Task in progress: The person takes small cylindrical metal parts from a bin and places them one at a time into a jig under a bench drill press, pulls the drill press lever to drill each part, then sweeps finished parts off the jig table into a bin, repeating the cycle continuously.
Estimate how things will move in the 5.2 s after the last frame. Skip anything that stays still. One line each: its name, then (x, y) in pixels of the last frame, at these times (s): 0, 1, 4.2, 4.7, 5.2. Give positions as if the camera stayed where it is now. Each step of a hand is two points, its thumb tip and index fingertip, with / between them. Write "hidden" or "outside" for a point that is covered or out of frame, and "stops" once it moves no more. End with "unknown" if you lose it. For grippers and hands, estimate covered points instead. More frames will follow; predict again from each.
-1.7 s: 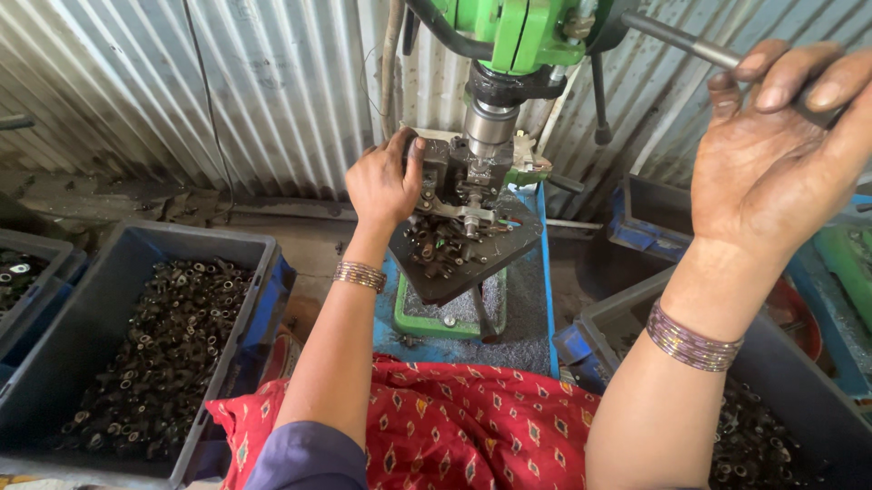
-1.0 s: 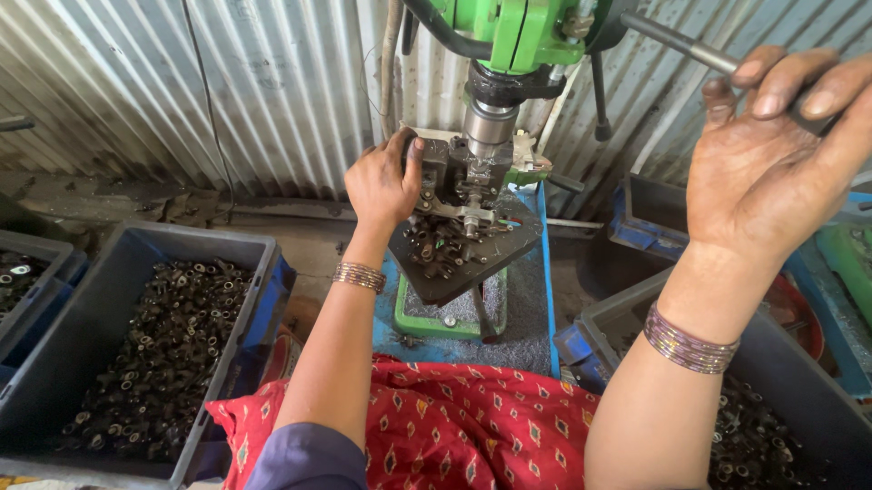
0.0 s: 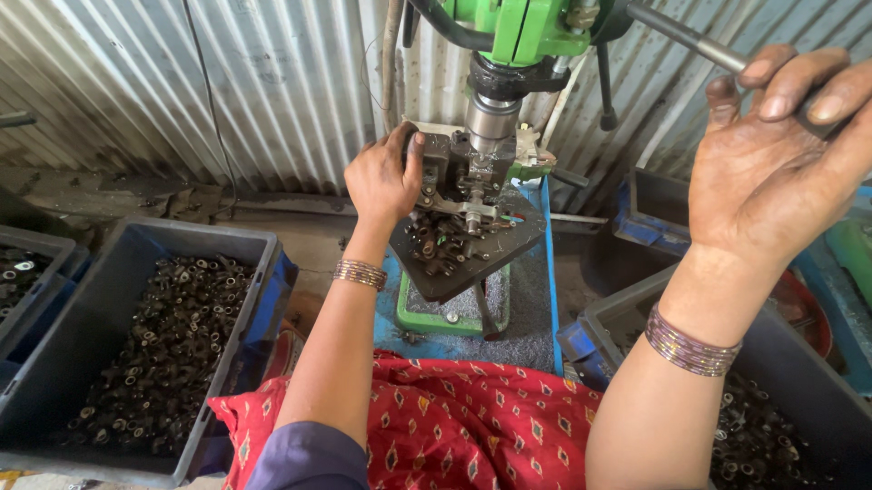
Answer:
drill press feed lever: (719, 56) (710, 65) hidden hidden outside
metal toggle clamp: (432, 200) (429, 198) (408, 210) (389, 224) (426, 199)
left hand: (419, 135)/(407, 122) (417, 135)/(405, 122) (470, 191)/(469, 185) (435, 203)/(420, 169) (422, 129)/(406, 129)

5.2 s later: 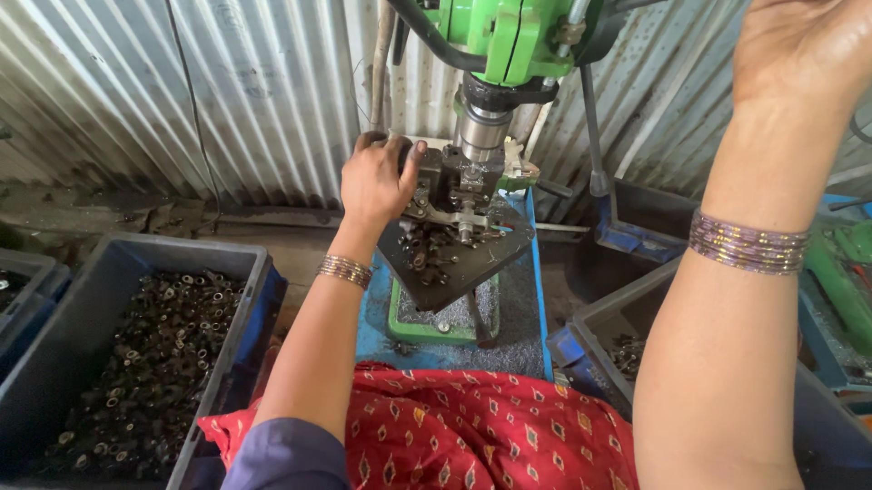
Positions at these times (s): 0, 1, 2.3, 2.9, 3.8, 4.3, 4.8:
drill press feed lever: (657, 0) (716, 55) (699, 79) (701, 82) (688, 80) stops
left hand: (420, 145)/(404, 145) (415, 148)/(404, 149) (400, 151)/(396, 154) (405, 149)/(400, 151) (405, 144)/(399, 145) stops
right hand: outside (841, 68)/(783, 104) (819, 89)/(752, 131) (818, 100)/(749, 143) (803, 103)/(732, 151) (808, 105)/(733, 155) (812, 107)/(735, 158)

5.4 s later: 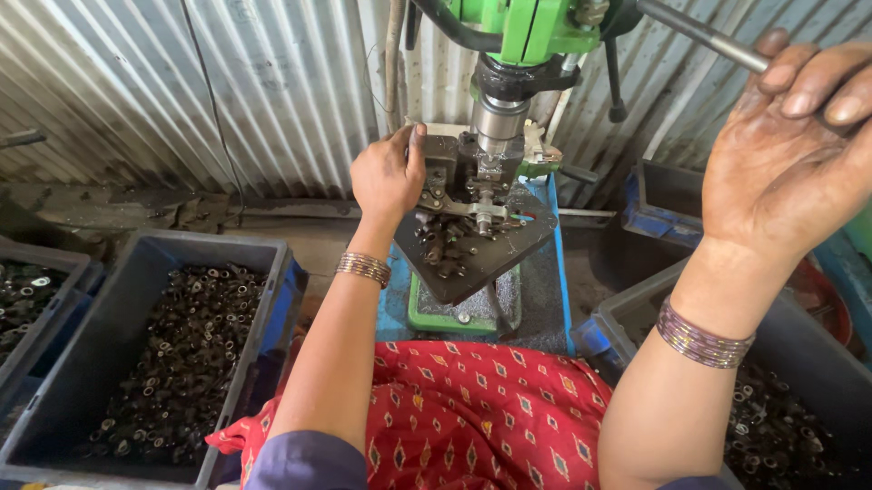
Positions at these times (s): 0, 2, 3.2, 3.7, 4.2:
metal toggle clamp: (436, 203) (418, 217) stops
small cylindrical metal part: hidden hidden (426, 324) (479, 364) (476, 230)
left hand: (419, 128)/(412, 125) (654, 323)/(627, 269) (442, 322)/(416, 309) (501, 373)/(486, 344) (490, 226)/(496, 219)

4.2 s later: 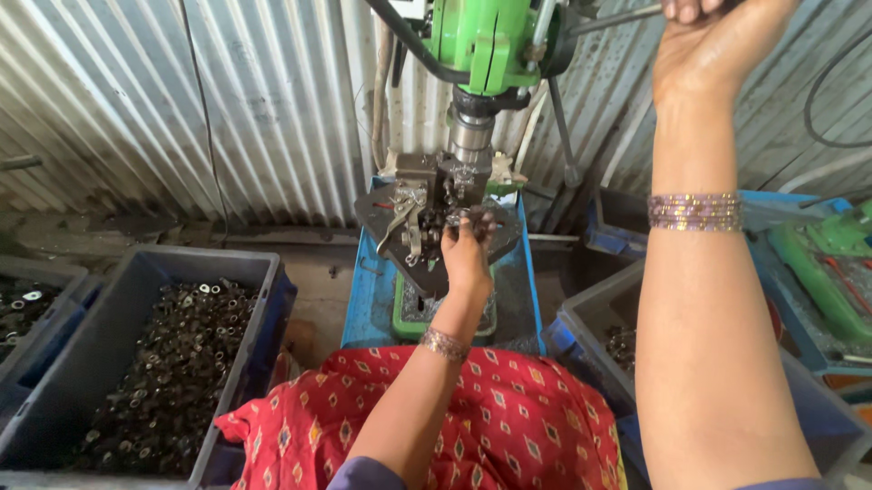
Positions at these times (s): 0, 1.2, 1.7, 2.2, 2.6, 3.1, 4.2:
drill press feed lever: hidden hidden hidden hidden (646, 55) hidden (672, 86)
metal toggle clamp: (405, 218) (405, 218) (408, 210) (424, 198) (427, 200) stops
small cylindrical metal part: (454, 222) (453, 201) hidden hidden hidden hidden hidden
left hand: (465, 218)/(469, 213) (460, 190)/(459, 190) (395, 166)/(376, 154) (422, 146)/(412, 140) (426, 144)/(420, 141) (428, 147)/(420, 143) (425, 152)/(416, 147)

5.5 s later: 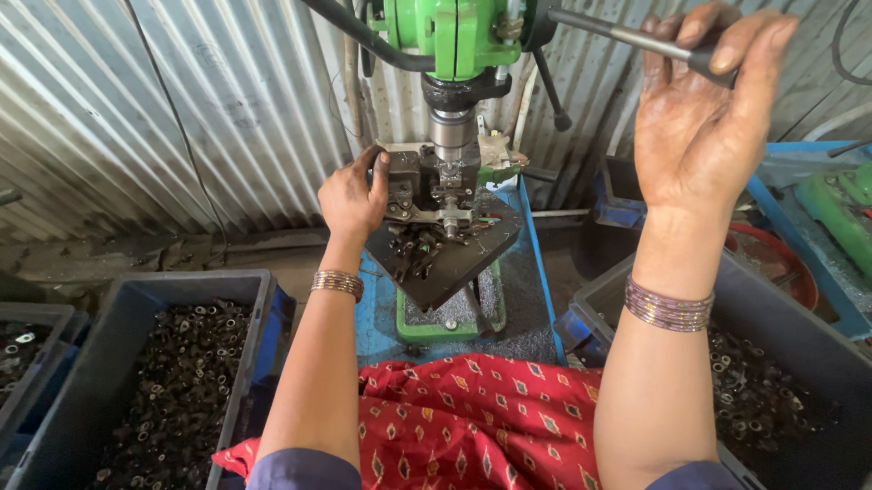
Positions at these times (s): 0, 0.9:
drill press feed lever: (643, 41) (640, 59)
right hand: (796, 36)/(721, 83) (798, 60)/(727, 100)

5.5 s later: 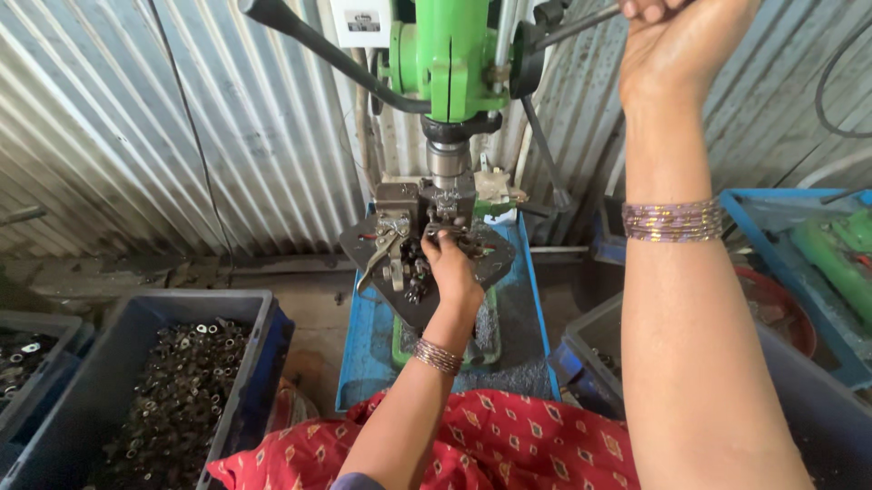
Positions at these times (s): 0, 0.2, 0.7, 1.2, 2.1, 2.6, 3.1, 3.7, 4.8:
drill press feed lever: hidden (612, 10) (612, 9) (604, 15) (600, 76) (591, 84) (589, 86) (590, 92) (582, 100)
metal toggle clamp: (386, 245) (386, 245) (386, 245) (402, 239) stops
left hand: (443, 230)/(439, 221) (444, 228)/(441, 220) (452, 263)/(438, 241) (393, 184)/(375, 159) (391, 186)/(380, 179) (386, 188)/(378, 182) stops

